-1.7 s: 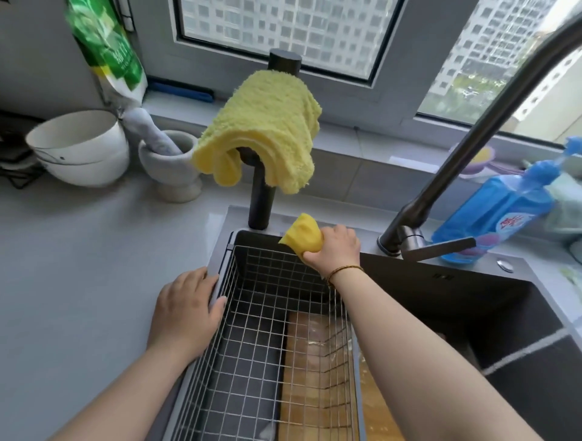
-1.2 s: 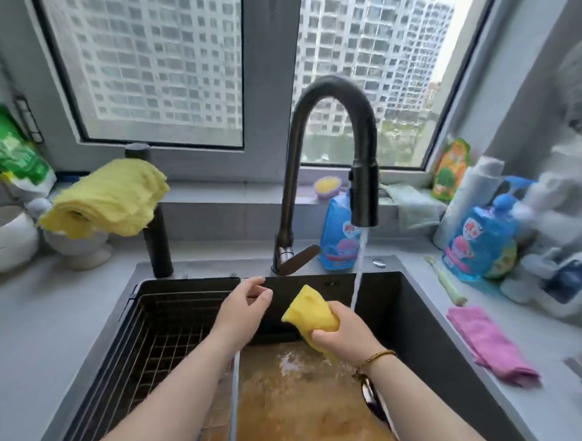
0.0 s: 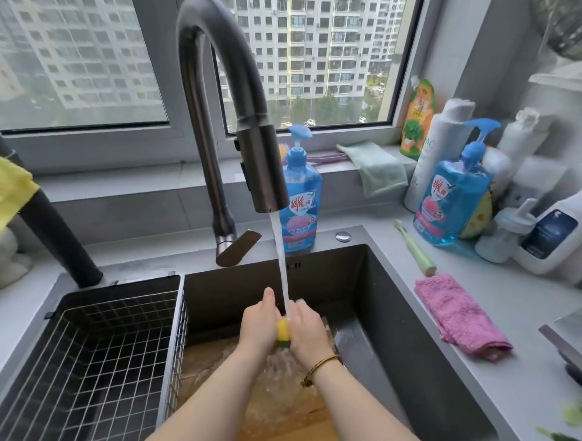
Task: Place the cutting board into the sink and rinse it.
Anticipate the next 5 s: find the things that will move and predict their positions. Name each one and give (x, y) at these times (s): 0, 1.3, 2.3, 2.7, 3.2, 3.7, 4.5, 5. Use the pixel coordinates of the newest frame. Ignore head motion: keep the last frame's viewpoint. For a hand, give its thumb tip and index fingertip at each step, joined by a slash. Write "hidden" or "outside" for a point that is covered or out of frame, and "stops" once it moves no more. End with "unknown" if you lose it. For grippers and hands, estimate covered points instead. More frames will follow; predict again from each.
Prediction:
yellow and green sponge: (283, 330) (297, 327) (277, 346) (268, 354) (253, 213) (303, 164) stops
left hand: (265, 287)/(283, 308) (276, 302)/(286, 311) (274, 337)/(294, 359) (255, 324)/(256, 323) (254, 200)/(251, 187) (300, 168)/(291, 145) (293, 160)/(289, 149) (286, 163)/(289, 152)
right hand: (293, 297)/(283, 308) (280, 308)/(279, 317) (292, 343)/(279, 365) (326, 314)/(317, 331) (342, 182)/(334, 174) (295, 119)/(290, 108) (288, 130)/(284, 131) (291, 117)/(288, 123)

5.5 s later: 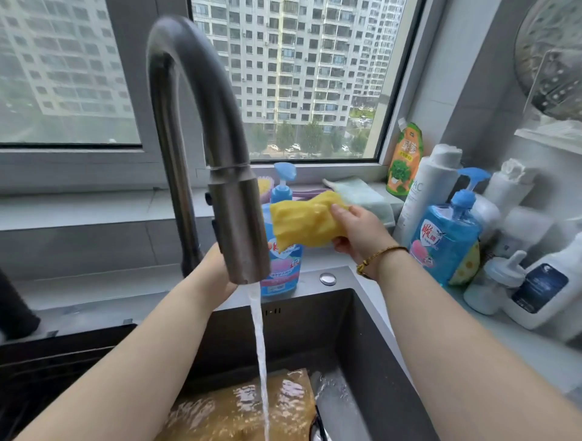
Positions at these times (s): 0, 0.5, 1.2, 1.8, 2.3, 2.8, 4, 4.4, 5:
yellow and green sponge: (306, 222) (369, 355) outside outside outside outside outside outside outside
wooden cutting board with black handle: (238, 414) (238, 414) (238, 414) (238, 414) (238, 414) (238, 414) hidden hidden outside
left hand: (258, 229)/(270, 228) (193, 346)/(214, 367) outside outside outside outside unknown
right hand: (328, 204)/(325, 213) (403, 322)/(400, 343) outside outside outside outside outside outside outside

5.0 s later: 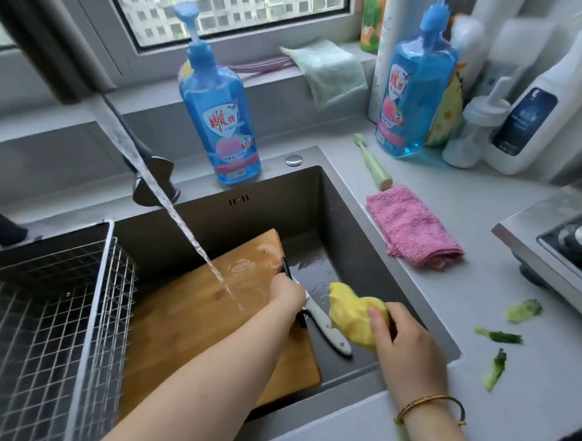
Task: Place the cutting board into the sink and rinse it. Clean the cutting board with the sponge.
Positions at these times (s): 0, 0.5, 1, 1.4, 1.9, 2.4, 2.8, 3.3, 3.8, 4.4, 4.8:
yellow and green sponge: (356, 316) (350, 327) (349, 334) (292, 330) (126, 349) (73, 355) (98, 351) (253, 307) (249, 306) (69, 374) (40, 327)
wooden cutting board with black handle: (214, 332) (175, 338) (54, 339) outside outside (61, 360) (6, 390) (133, 354) (183, 334) (55, 375) (23, 378)
left hand: (290, 286)/(289, 282) (216, 276)/(222, 263) outside outside outside outside outside outside/(45, 361) (52, 404)/(100, 343) outside outside
right hand: (366, 302)/(370, 316) (365, 309)/(369, 322) (362, 321)/(368, 335) (312, 317)/(312, 337) (144, 360)/(127, 369) (92, 372)/(71, 380) (122, 368)/(99, 376) (265, 340)/(255, 336) (260, 335)/(257, 319) (68, 380)/(69, 375) (35, 331)/(30, 315)

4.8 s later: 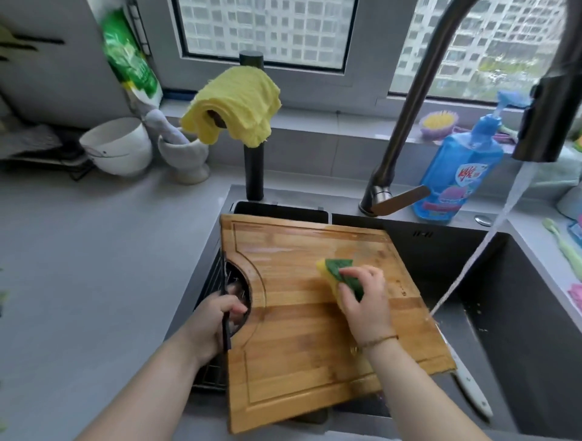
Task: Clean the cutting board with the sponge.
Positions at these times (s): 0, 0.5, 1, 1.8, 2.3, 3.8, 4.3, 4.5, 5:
yellow and green sponge: (340, 279) (317, 233) (252, 217) (293, 256) (254, 308) (338, 313) (391, 327) (478, 309) (501, 287)
wooden cutting board with black handle: (323, 309) (324, 302) (331, 291) (334, 293) (339, 295) (338, 302) (384, 308) (448, 310) (520, 307)
left hand: (253, 312)/(252, 299) (252, 268)/(260, 261) (255, 260)/(263, 256) (248, 248)/(251, 240) (244, 261)/(250, 256) (276, 305)/(286, 288) (331, 306)/(335, 289) (396, 303)/(401, 282) (491, 293)/(490, 273)
right hand: (337, 280)/(334, 267) (316, 234)/(318, 225) (254, 216)/(253, 208) (300, 259)/(295, 245) (258, 325)/(256, 309) (341, 318)/(339, 306) (390, 331)/(389, 318) (481, 312)/(479, 303) (506, 289)/(499, 283)

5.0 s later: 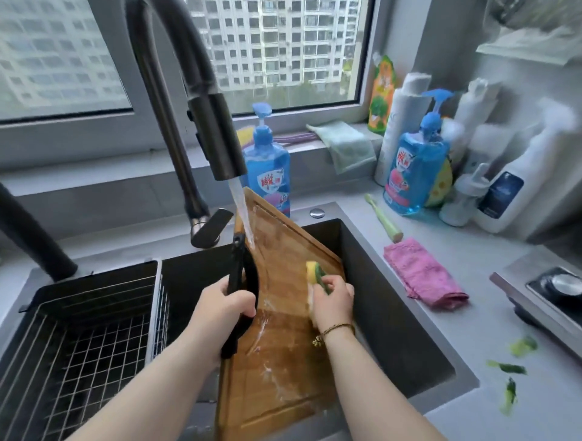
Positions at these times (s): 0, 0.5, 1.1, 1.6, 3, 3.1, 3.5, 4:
yellow and green sponge: (316, 280) (302, 254) (317, 266) (331, 298) (316, 236) (340, 248) (334, 261) (333, 287)
wooden cutting board with black handle: (286, 314) (279, 319) (262, 313) (249, 309) (247, 296) (248, 297) (249, 298) (252, 301)
left hand: (260, 310)/(252, 290) (242, 311)/(258, 276) (204, 308)/(234, 278) (178, 303)/(207, 262) (186, 319)/(227, 265) (187, 323)/(228, 267) (188, 338)/(224, 275) (206, 311)/(240, 265)
right hand: (318, 281)/(317, 276) (306, 256)/(305, 252) (319, 268)/(319, 262) (327, 296)/(329, 291) (316, 241)/(319, 236) (340, 249)/(343, 246) (333, 264)/(337, 260) (329, 287)/(332, 287)

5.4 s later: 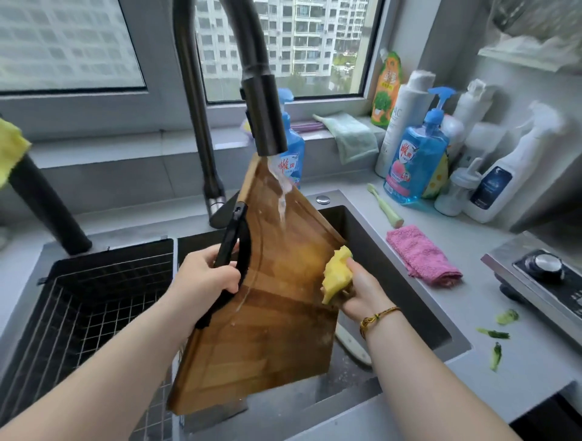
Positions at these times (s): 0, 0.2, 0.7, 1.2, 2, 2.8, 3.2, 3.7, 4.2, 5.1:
yellow and green sponge: (336, 275) (324, 272) (366, 295) (343, 315) (333, 330) (345, 302) (285, 253) (313, 254) (286, 223) (314, 293)
wooden cutting board with black handle: (271, 296) (261, 307) (304, 287) (269, 292) (280, 291) (275, 298) (285, 290) (296, 300) (296, 297) (315, 288)
left hand: (233, 290)/(256, 245) (234, 314)/(269, 289) (278, 311)/(327, 272) (231, 303)/(267, 280) (245, 270)/(238, 271) (238, 270)/(231, 251) (255, 277)/(262, 246) (257, 302)/(274, 258) (255, 313)/(273, 260) (278, 268)/(286, 252)
right hand: (342, 257)/(330, 266) (327, 255)/(319, 262) (376, 236)/(341, 258) (348, 291)/(335, 299) (341, 289)/(337, 309) (345, 286)/(341, 275) (282, 248)/(278, 237) (310, 242)/(311, 239) (279, 222)/(283, 212) (309, 286)/(310, 283)

